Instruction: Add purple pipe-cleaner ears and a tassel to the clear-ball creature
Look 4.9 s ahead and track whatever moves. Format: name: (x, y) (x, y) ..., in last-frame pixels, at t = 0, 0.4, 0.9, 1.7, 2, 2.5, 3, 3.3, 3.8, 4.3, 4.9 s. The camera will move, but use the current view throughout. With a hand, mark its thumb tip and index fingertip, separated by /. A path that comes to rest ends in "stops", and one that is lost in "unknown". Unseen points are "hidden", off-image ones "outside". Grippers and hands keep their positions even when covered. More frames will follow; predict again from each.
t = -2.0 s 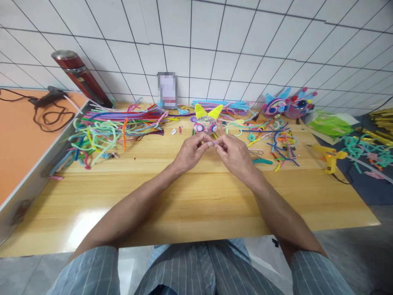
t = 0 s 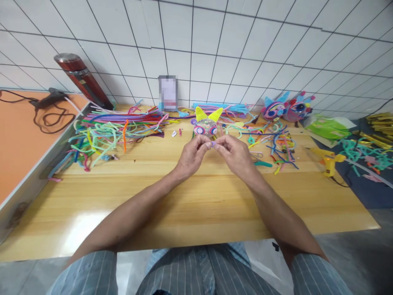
right hand: (214, 145)/(215, 147) (216, 145)/(216, 148) (216, 146)/(216, 149) (213, 145)/(213, 147) (216, 145)/(216, 149) (212, 143)/(213, 147) (216, 146)/(215, 149) (215, 144)/(214, 148) (213, 144)/(207, 145) (215, 143)/(213, 147) (212, 145)/(215, 133)

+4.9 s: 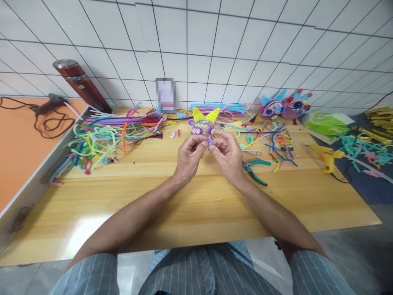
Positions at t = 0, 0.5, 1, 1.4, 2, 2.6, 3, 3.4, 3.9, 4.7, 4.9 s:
small purple pipe-cleaner coil: (210, 142) (210, 142) (211, 144) (213, 143) (211, 144) (210, 145) (210, 143) (212, 143) (218, 151) (229, 163) (230, 165)
left hand: (210, 141)/(206, 142) (210, 143)/(207, 144) (210, 143)/(206, 145) (211, 143)/(208, 143) (210, 142)/(207, 144) (209, 143)/(206, 147) (211, 141)/(208, 145) (213, 143)/(210, 146) (223, 153)/(216, 157) (234, 169)/(227, 166) (234, 169)/(224, 170)
right hand: (209, 145)/(212, 133) (212, 145)/(208, 138) (212, 146)/(207, 140) (213, 146)/(209, 140) (211, 147)/(209, 142) (210, 147)/(208, 145) (211, 145)/(209, 143) (212, 145)/(210, 141) (220, 154)/(217, 149) (231, 164)/(229, 159) (230, 166)/(227, 161)

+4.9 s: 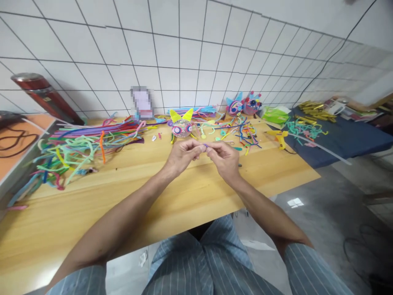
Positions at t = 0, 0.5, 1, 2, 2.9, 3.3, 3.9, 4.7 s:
small purple pipe-cleaner coil: (206, 147) (207, 152) (207, 154) (208, 154) (207, 154) (201, 155) (194, 149) (194, 148)
yellow hot glue gun: (279, 137) (279, 137) (279, 137) (279, 137) (279, 137) (279, 137) (249, 114) (210, 127)
left hand: (208, 147)/(202, 152) (210, 152)/(206, 156) (211, 153)/(206, 157) (210, 157)/(204, 160) (209, 154)/(203, 159) (203, 155)/(200, 159) (195, 148)/(193, 153) (194, 148)/(195, 152)
right hand: (207, 148)/(204, 145) (209, 154)/(205, 152) (209, 155)/(205, 154) (207, 157)/(204, 153) (218, 152)/(217, 147) (281, 144)/(289, 139) (247, 122)/(246, 122) (215, 132)/(218, 136)

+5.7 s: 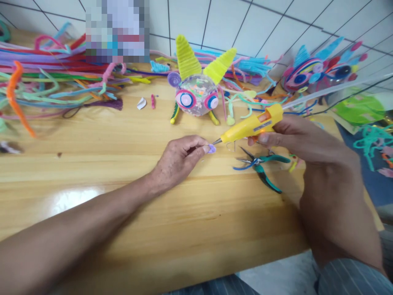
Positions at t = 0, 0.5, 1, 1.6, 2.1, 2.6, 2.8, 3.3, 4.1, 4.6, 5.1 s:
small purple pipe-cleaner coil: (211, 149) (211, 149) (211, 148) (211, 147) (211, 146) (210, 146) (209, 144) (205, 143) (204, 145) (208, 147) (211, 148)
yellow hot glue gun: (255, 125) (254, 124) (255, 125) (256, 124) (257, 124) (257, 123) (257, 124) (325, 104) (371, 132) (343, 138) (344, 139)
left hand: (213, 149)/(212, 154) (211, 149)/(211, 153) (210, 148)/(211, 153) (209, 148)/(211, 152) (208, 147)/(211, 152) (208, 146)/(210, 150) (209, 145)/(209, 150) (205, 143)/(205, 146) (207, 145)/(206, 148) (209, 149)/(205, 148) (212, 149)/(208, 150)
right hand: (254, 139)/(251, 142) (253, 139)/(252, 142) (254, 141)/(253, 142) (254, 141)/(256, 142) (254, 143)/(254, 142) (255, 143)/(251, 139) (255, 142)/(249, 138) (329, 122)/(303, 127) (358, 134)/(360, 142) (336, 142)/(334, 140) (345, 148)/(358, 150)

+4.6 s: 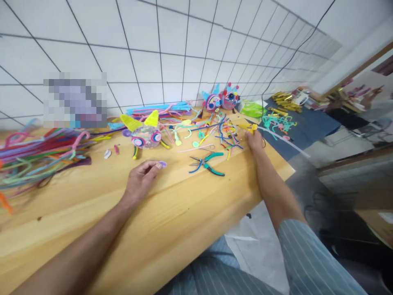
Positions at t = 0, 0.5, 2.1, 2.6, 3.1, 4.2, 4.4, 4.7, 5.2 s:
small purple pipe-cleaner coil: (163, 165) (164, 165) (145, 159) (156, 163) (153, 164) (156, 168) (157, 169) stops
left hand: (162, 165)/(162, 166) (163, 165)/(164, 166) (141, 162)/(145, 163) (150, 163)/(153, 165) (153, 165)/(155, 165) (154, 171)/(157, 169) (155, 170)/(158, 171) stops
right hand: (247, 132)/(248, 131) (248, 134)/(255, 133) (151, 235)/(147, 227) unknown

